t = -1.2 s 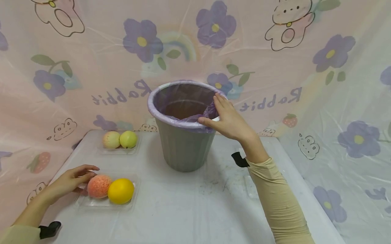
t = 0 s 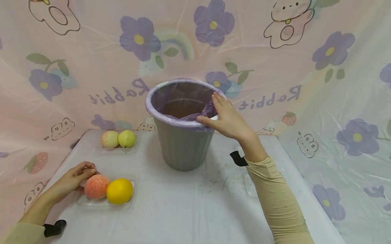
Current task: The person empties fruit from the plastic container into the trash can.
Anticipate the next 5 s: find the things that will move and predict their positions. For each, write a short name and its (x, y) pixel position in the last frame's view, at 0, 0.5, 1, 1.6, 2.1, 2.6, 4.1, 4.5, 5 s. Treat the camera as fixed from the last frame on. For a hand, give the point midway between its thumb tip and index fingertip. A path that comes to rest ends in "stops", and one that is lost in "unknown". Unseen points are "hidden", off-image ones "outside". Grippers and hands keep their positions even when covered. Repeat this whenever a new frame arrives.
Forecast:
clear plastic container: (108, 194) (111, 178) (112, 162) (109, 136) (102, 113) (105, 90) (172, 91) (178, 92) (179, 94)
red peach: (97, 186) (100, 175) (101, 160) (97, 134) (89, 115) (91, 94) (163, 91) (170, 94) (184, 102)
yellow citrus fruit: (120, 192) (126, 173) (128, 156) (128, 129) (122, 107) (125, 86) (184, 91) (188, 95) (198, 111)
left hand: (95, 172) (93, 163) (86, 149) (77, 122) (64, 99) (64, 75) (149, 61) (162, 64) (168, 67)

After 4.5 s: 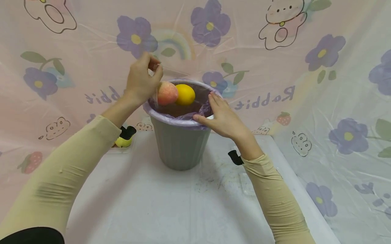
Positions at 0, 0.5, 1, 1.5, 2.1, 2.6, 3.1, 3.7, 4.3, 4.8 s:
clear plastic container: (175, 91) (176, 94) (173, 86) (166, 76) (143, 75) (127, 90) (119, 121) (116, 154) (112, 177) (105, 182)
red peach: (167, 94) (181, 102) hidden hidden hidden hidden hidden hidden hidden hidden
yellow citrus fruit: (185, 95) (195, 110) hidden hidden hidden hidden hidden hidden hidden hidden
left hand: (159, 64) (165, 67) (158, 61) (136, 54) (102, 58) (85, 77) (79, 105) (94, 138) (96, 156) (90, 159)

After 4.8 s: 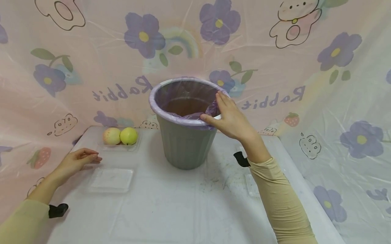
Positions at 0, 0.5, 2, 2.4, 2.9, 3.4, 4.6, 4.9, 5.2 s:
clear plastic container: (120, 142) (120, 142) (120, 142) (120, 142) (120, 142) (121, 139) (125, 137) (126, 135) (130, 132)
pale peach: (112, 136) (112, 136) (112, 136) (112, 136) (112, 136) (112, 135) (117, 136) (118, 133) (121, 131)
green pear: (128, 136) (128, 136) (128, 136) (128, 136) (128, 136) (130, 136) (135, 135) (136, 133) (140, 129)
left hand: (96, 156) (96, 158) (102, 123) (103, 125) (105, 128) (105, 128) (111, 123) (113, 122) (115, 120)

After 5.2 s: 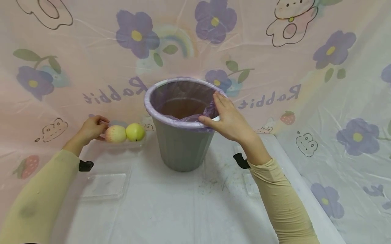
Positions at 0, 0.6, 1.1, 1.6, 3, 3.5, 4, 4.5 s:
clear plastic container: (125, 136) (128, 130) (120, 123) (104, 113) (144, 76) (169, 78) (179, 89) (180, 93)
pale peach: (115, 134) (117, 129) (109, 124) (91, 113) (130, 78) (155, 81) (167, 89) (169, 95)
green pear: (136, 132) (139, 126) (131, 118) (118, 106) (159, 72) (181, 76) (192, 91) (190, 100)
left hand: (108, 123) (108, 116) (96, 110) (78, 98) (114, 54) (138, 56) (152, 60) (161, 64)

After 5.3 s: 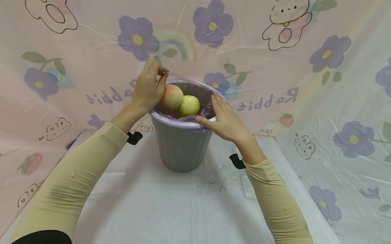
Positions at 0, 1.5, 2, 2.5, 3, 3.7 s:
clear plastic container: (180, 96) (142, 75) (113, 87) (109, 110) (117, 134) (119, 146)
left hand: (167, 70) (109, 60) (79, 74) (81, 99) (95, 115) (103, 126)

